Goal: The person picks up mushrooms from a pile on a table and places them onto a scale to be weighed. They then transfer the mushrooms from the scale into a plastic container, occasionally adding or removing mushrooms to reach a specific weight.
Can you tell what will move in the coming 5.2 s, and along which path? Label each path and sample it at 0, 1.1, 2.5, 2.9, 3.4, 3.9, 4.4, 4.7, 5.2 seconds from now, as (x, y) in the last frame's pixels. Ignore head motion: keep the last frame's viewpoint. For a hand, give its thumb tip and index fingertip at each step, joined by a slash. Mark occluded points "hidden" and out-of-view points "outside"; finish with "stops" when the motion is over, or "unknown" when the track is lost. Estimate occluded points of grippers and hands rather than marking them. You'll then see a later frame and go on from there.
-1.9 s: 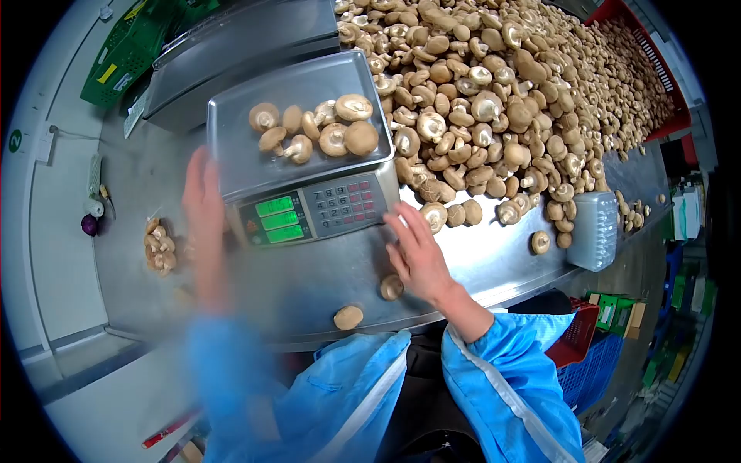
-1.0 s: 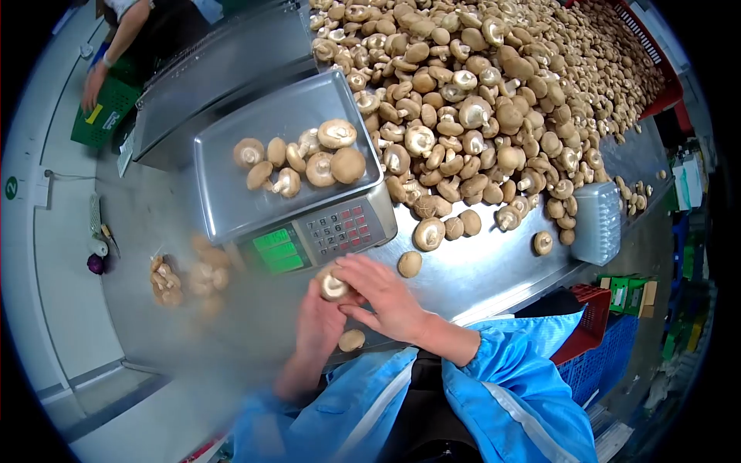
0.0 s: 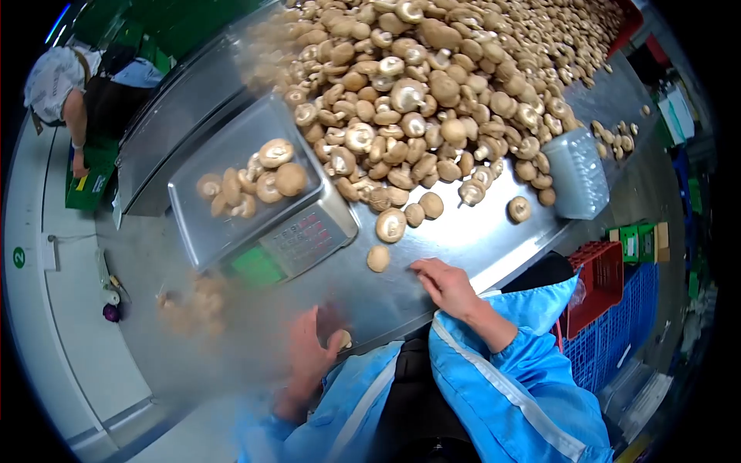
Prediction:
small round brown mushroom: (377, 258) (404, 240) hidden hidden (426, 237) stops
left hand: (339, 333)/(317, 310) (411, 250)/(401, 219) (464, 280)/(470, 253) (428, 271)/(433, 253) (422, 270)/(414, 234) (418, 264)/(407, 229) (414, 269)/(411, 237) (414, 268)/(413, 240) (411, 285)/(418, 283)
right hand: (423, 278)/(415, 267) (448, 241)/(451, 222) (479, 264)/(457, 268) (633, 297)/(621, 272) (594, 200)/(616, 187) (575, 194)/(601, 162) (578, 195)/(604, 165) (584, 195)/(603, 168) (473, 278)/(461, 270)

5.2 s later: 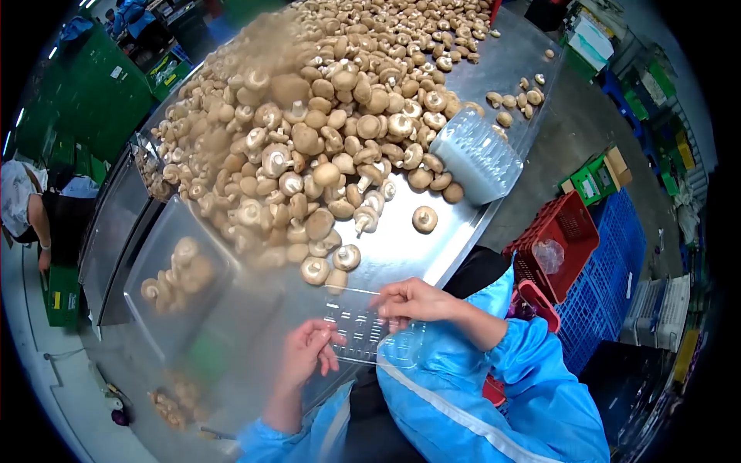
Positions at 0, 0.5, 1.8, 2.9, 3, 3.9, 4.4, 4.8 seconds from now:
clear plastic tray: (373, 330) (341, 275) (330, 304) (326, 306) (326, 306) (326, 308) (330, 305) (332, 306)
left hand: (326, 331)/(334, 327) (307, 285)/(310, 279) (302, 340)/(293, 326) (310, 299)/(303, 281) (309, 309)/(291, 284) (341, 330)/(316, 300) (342, 328)/(317, 287) (341, 325)/(319, 288)
right hand: (383, 307)/(373, 302) (376, 269)/(370, 258) (382, 302)/(377, 284) (320, 296)/(311, 282) (326, 292)/(318, 264) (339, 324)/(336, 275) (341, 324)/(337, 280) (339, 322)/(334, 275)

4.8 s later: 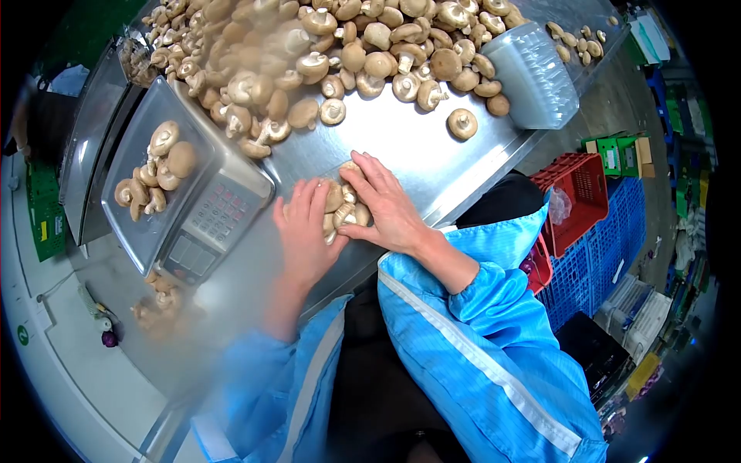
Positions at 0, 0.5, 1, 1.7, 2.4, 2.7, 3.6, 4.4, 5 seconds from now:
clear plastic tray: (339, 208) (341, 202) (338, 204) (334, 213) (340, 218) (307, 204) (147, 186) stops
left hand: (345, 232)/(325, 184) (335, 232)/(306, 180) (347, 220)/(325, 186) (298, 250)/(284, 229) (303, 249)/(296, 238) (274, 241)/(264, 224) (141, 228)/(138, 220) (138, 162)/(131, 152) (136, 189)/(123, 183)
right hand: (344, 230)/(346, 170) (373, 197)/(389, 149) (374, 196)/(381, 161) (390, 210)/(387, 197) (396, 216)/(394, 204) (373, 200)/(364, 178) (179, 167)/(174, 152) (356, 226)/(347, 224) (356, 227)/(346, 222)

